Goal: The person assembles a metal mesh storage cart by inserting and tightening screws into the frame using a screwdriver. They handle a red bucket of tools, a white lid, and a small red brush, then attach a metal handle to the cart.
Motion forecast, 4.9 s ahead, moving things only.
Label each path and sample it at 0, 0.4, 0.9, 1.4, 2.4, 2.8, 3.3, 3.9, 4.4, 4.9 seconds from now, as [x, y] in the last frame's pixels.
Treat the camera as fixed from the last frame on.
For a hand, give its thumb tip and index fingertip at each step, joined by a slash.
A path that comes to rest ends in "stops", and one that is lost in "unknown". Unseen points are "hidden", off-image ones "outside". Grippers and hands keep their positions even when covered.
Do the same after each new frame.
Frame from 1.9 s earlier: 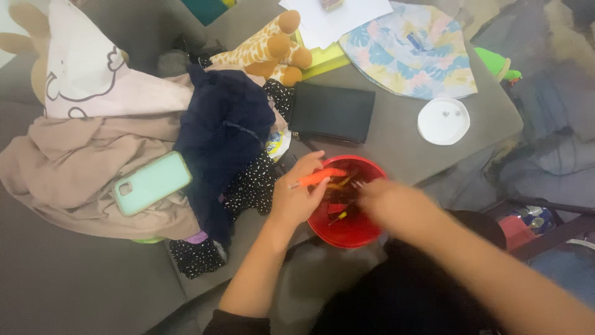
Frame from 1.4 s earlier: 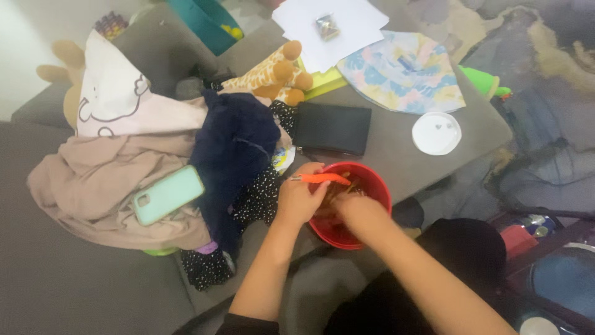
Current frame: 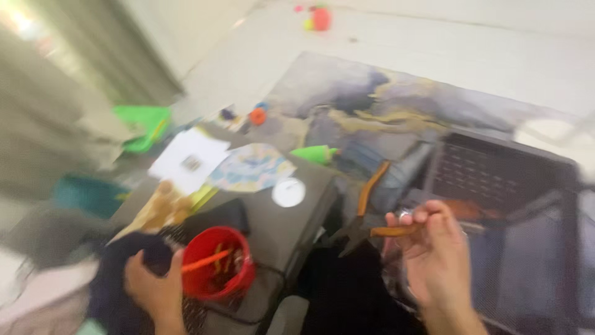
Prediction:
orange-handled pliers: [370, 220] [504, 237] [449, 238] [372, 222] [382, 249] [379, 247] [419, 289] [453, 324] [584, 309] [569, 305]
dark metal mesh storage cart: [497, 228] [497, 228] [497, 228] [497, 228] [497, 228] [522, 226] [523, 219] stops
left hand: [186, 250]/[147, 249] [411, 280]/[403, 228] [463, 249]/[464, 232] [383, 222]/[383, 208] [394, 251]/[401, 242] [387, 247]/[393, 242] [426, 315]/[432, 298] [429, 318]/[427, 286] [407, 262]/[401, 256] [426, 261]/[424, 265]
right hand: [439, 215]/[430, 207] [541, 269]/[533, 253] [540, 244]/[538, 213] [478, 216]/[477, 201] [445, 322]/[464, 290] [504, 331]/[542, 333] outside/[476, 326] outside outside outside/[594, 289]

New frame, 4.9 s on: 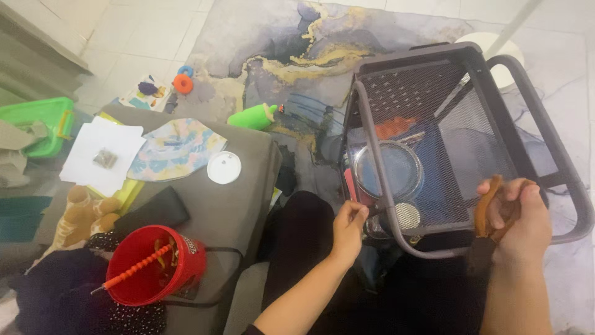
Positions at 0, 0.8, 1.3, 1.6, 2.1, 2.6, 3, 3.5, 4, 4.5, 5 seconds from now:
orange-handled pliers: [488, 223] [485, 224] [482, 223] [479, 209] [423, 169] [425, 171] [420, 182] [406, 185] [404, 187] [404, 186] [399, 190]
left hand: [365, 210]/[365, 214] [369, 213]/[366, 216] [369, 211]/[369, 212] [366, 214]/[373, 210] [364, 211]/[373, 209] [364, 212]/[372, 210] [362, 211]/[371, 210] [363, 210]/[372, 208] [367, 211]/[375, 208] [370, 230]/[370, 202] [374, 239]/[374, 209]
right hand: [532, 185]/[508, 203] [530, 185]/[504, 199] [531, 185]/[502, 201] [518, 169]/[508, 172] [436, 176]/[418, 130] [434, 178]/[416, 132] [411, 186]/[401, 146] [400, 190]/[389, 158] [394, 185]/[399, 166] [388, 186]/[393, 175] [383, 199]/[394, 173]

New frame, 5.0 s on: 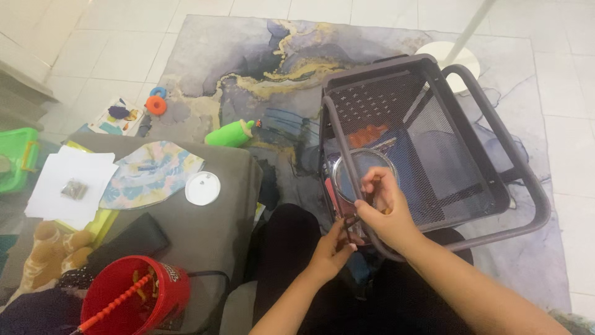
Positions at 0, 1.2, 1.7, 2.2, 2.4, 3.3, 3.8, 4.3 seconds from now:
orange-handled pliers: [371, 197] [376, 192] [376, 190] [377, 190] [381, 190] [377, 190] [374, 191] [371, 191]
small black hex key: [347, 226] [343, 213] [339, 197] [353, 210] [348, 210] [345, 208] [349, 210] [349, 212]
left hand: [354, 246]/[352, 217] [340, 204]/[345, 217] [342, 195]/[347, 188] [353, 211]/[352, 208] [345, 211]/[350, 205] [343, 209]/[346, 207] [346, 209]/[352, 205] [349, 208]/[349, 207]
right hand: [357, 207]/[365, 181] [368, 205]/[370, 180] [365, 199]/[369, 180] [367, 194]/[370, 179] [386, 193]/[374, 172] [377, 197]/[371, 166] [372, 201]/[366, 175] [360, 200]/[362, 184]

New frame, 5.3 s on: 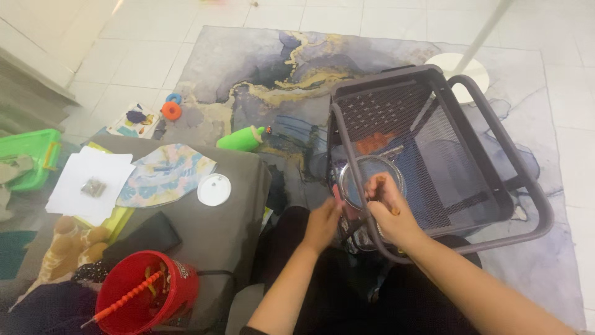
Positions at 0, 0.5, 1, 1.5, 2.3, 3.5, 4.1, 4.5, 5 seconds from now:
small black hex key: [343, 214] [354, 238] [363, 233] [360, 234] [357, 236] [358, 237] [349, 209] [349, 222] [359, 241]
left hand: [342, 207]/[343, 209] [362, 257]/[355, 254] [361, 260]/[365, 253] [360, 222]/[353, 217] [359, 256]/[356, 251] [359, 255]/[353, 249] [350, 199]/[350, 193] [344, 219]/[344, 210] [364, 264]/[356, 253]

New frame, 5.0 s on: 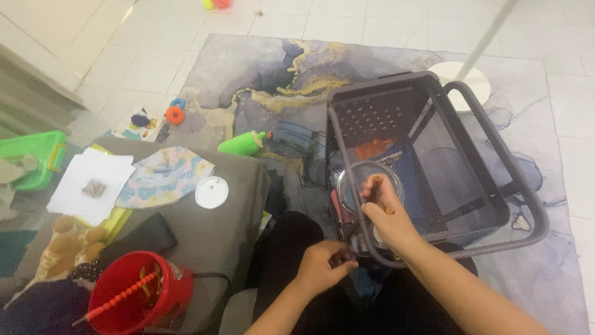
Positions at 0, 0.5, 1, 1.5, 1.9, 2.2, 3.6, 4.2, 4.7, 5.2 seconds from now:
small black hex key: [351, 243] [344, 221] [343, 223] [344, 237] [337, 213] [336, 209] [344, 226] [348, 234] [339, 205] [345, 225]
left hand: [355, 266]/[347, 255] [349, 222]/[341, 210] [336, 220]/[341, 215] [345, 253]/[341, 246] [346, 220]/[339, 202] [346, 216]/[344, 205] [341, 229]/[343, 224] [345, 238]/[350, 231] [344, 215]/[336, 191] [341, 227]/[349, 224]

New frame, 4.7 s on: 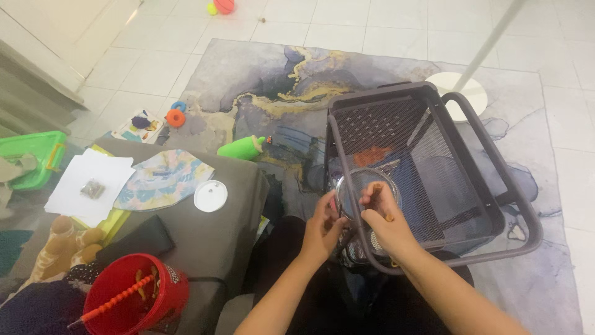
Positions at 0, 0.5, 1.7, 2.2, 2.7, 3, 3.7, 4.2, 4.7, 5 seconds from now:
orange-handled pliers: [375, 204] [375, 205] [376, 205] [380, 204] [381, 203] [381, 203] [385, 206] [385, 205] [386, 207] [393, 205]
small black hex key: [338, 210] [344, 231] [340, 219] [346, 224] [336, 220] [337, 219] [336, 216] [347, 226] [345, 228] [318, 225]
left hand: [343, 220]/[336, 196] [340, 233]/[348, 229] [351, 233]/[348, 227] [349, 228]/[349, 231] [348, 223]/[347, 228] [339, 208]/[345, 226] [350, 230]/[348, 228] [344, 220]/[348, 231] [339, 221]/[343, 233] [320, 228]/[322, 228]
right hand: [364, 216]/[366, 198] [363, 217]/[366, 198] [366, 217]/[367, 198] [368, 216]/[370, 196] [369, 214]/[372, 195] [369, 214]/[372, 196] [377, 213]/[381, 192] [379, 212]/[385, 191] [381, 213]/[388, 190] [395, 213]/[407, 191]

